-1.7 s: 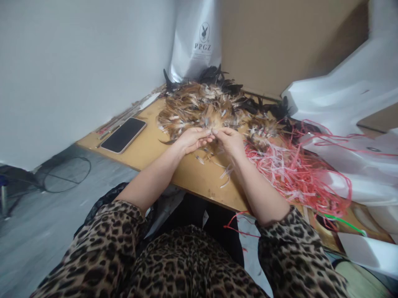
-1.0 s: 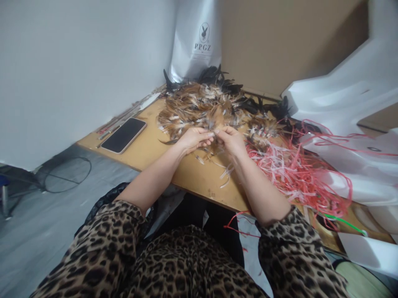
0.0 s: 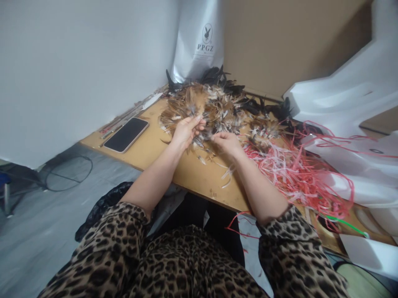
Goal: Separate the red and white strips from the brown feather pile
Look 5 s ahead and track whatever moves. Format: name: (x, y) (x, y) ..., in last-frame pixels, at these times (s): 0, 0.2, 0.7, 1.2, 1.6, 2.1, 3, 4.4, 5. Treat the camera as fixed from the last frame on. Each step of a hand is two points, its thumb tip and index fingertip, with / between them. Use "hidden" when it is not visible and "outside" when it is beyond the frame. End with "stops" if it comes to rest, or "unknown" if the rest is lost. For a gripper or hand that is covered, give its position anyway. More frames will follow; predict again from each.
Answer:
small bunch of brown feathers: (195, 102) (200, 109) (215, 118) (214, 117) (212, 119) (210, 117) (209, 119) (215, 124) (221, 124)
left hand: (201, 117)/(202, 119) (206, 122)/(207, 123) (215, 132)/(216, 132) (214, 132)/(214, 134) (215, 133)/(214, 135) (212, 132)/(213, 133) (214, 131)/(214, 133) (218, 139)/(216, 143) (218, 141)/(217, 145)
right hand: (211, 138)/(212, 140) (221, 131)/(222, 132) (218, 128)/(219, 129) (218, 129)/(218, 130) (216, 130)/(217, 131) (217, 129)/(216, 130) (215, 131)/(216, 132) (217, 135)/(219, 136) (215, 134)/(220, 139)

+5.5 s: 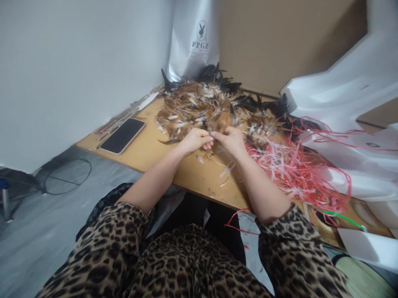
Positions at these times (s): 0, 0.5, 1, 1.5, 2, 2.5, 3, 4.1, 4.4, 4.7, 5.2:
small bunch of brown feathers: (217, 123) (194, 101) (191, 102) (211, 121) (211, 120) (210, 117) (205, 114) (212, 118) (214, 118) (216, 120) (219, 120)
left hand: (214, 139)/(214, 144) (199, 115)/(200, 118) (198, 115)/(199, 118) (211, 132)/(214, 132) (212, 134)/(214, 134) (209, 130)/(210, 130) (206, 126)/(207, 126) (211, 131)/(213, 132) (213, 132)/(212, 136) (214, 134)/(214, 138) (216, 134)/(215, 140)
right hand: (211, 133)/(215, 137) (206, 145)/(207, 148) (211, 143)/(211, 145) (220, 126)/(221, 127) (217, 127)/(217, 129) (220, 127)/(220, 124) (212, 140)/(209, 140) (215, 127)/(217, 130) (214, 128)/(216, 131) (213, 130)/(217, 133) (217, 131)/(218, 133)

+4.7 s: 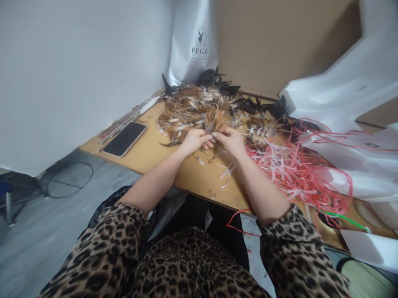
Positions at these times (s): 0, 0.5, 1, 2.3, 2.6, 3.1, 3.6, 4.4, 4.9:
small bunch of brown feathers: (216, 123) (219, 123) (211, 117) (224, 114) (226, 117) (225, 120) (228, 120) (222, 119) (220, 116)
left hand: (214, 136)/(214, 140) (216, 137)/(215, 143) (212, 130)/(211, 135) (224, 131)/(226, 129) (221, 134)/(224, 131) (225, 134)/(225, 138) (225, 136)/(223, 141) (223, 132)/(221, 137) (221, 132)/(220, 135)
right hand: (213, 133)/(217, 136) (217, 134)/(218, 136) (222, 144)/(219, 142) (236, 126)/(231, 124) (231, 129)/(229, 130) (228, 130)/(230, 133) (226, 131)/(228, 133) (229, 131)/(228, 133) (235, 155)/(237, 156)

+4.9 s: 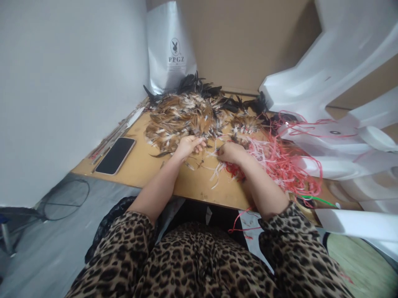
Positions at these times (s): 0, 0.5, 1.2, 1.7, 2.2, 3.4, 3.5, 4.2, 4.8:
small bunch of brown feathers: (201, 125) (197, 121) (210, 132) (209, 133) (211, 139) (226, 157) (228, 155) (210, 134) (223, 152)
left hand: (204, 139)/(204, 142) (200, 134)/(203, 136) (210, 147)/(210, 148) (210, 146)/(210, 148) (213, 152)/(210, 155) (219, 169)/(214, 172) (219, 164)/(215, 168) (208, 145)/(208, 149) (215, 160)/(212, 165)
right hand: (220, 157)/(223, 158) (216, 143)/(218, 144) (214, 150)/(217, 151) (215, 151)/(215, 151) (216, 149)/(214, 151) (216, 159)/(217, 159) (217, 155)/(219, 155) (211, 149)/(210, 152) (214, 153)/(216, 155)

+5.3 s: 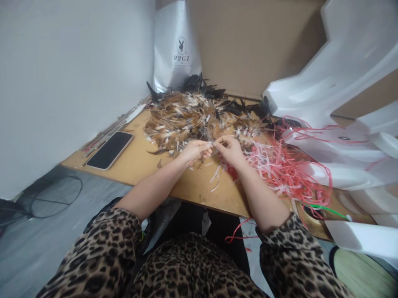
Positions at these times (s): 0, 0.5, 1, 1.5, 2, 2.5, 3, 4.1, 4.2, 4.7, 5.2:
small bunch of brown feathers: (213, 132) (211, 132) (210, 130) (211, 131) (210, 129) (211, 143) (221, 134) (227, 136) (227, 136) (223, 141) (224, 147)
left hand: (212, 145)/(212, 148) (210, 145)/(209, 147) (207, 141)/(209, 141) (209, 145)/(211, 144) (209, 143)/(211, 144) (210, 156)/(207, 161) (214, 148)/(213, 150) (214, 147)/(213, 142) (216, 147)/(216, 140) (214, 145)/(215, 145) (216, 149)/(215, 149)
right hand: (214, 143)/(215, 146) (210, 146)/(209, 149) (216, 141)/(213, 144) (212, 144)/(210, 142) (211, 141)/(212, 144) (210, 152)/(211, 155) (215, 145)/(216, 146) (222, 136)/(226, 140) (220, 137)/(225, 141) (214, 144)/(218, 145) (213, 148)/(217, 149)

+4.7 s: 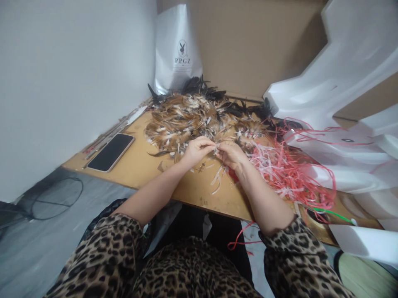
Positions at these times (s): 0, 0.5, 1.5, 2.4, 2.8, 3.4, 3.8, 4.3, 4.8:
small bunch of brown feathers: (224, 143) (225, 149) (219, 151) (220, 153) (219, 151) stops
left hand: (215, 147)/(216, 147) (217, 151)/(216, 151) (210, 157)/(212, 158) (212, 155)/(212, 154) (212, 157)/(211, 154) (210, 155)/(212, 154) stops
right hand: (215, 146)/(219, 147) (214, 150)/(218, 151) (211, 152)/(212, 155) (214, 157)/(214, 159) (214, 153)/(210, 153) (213, 156)/(211, 159) (212, 155)/(210, 157) (213, 155)/(212, 157) (214, 155)/(212, 154)

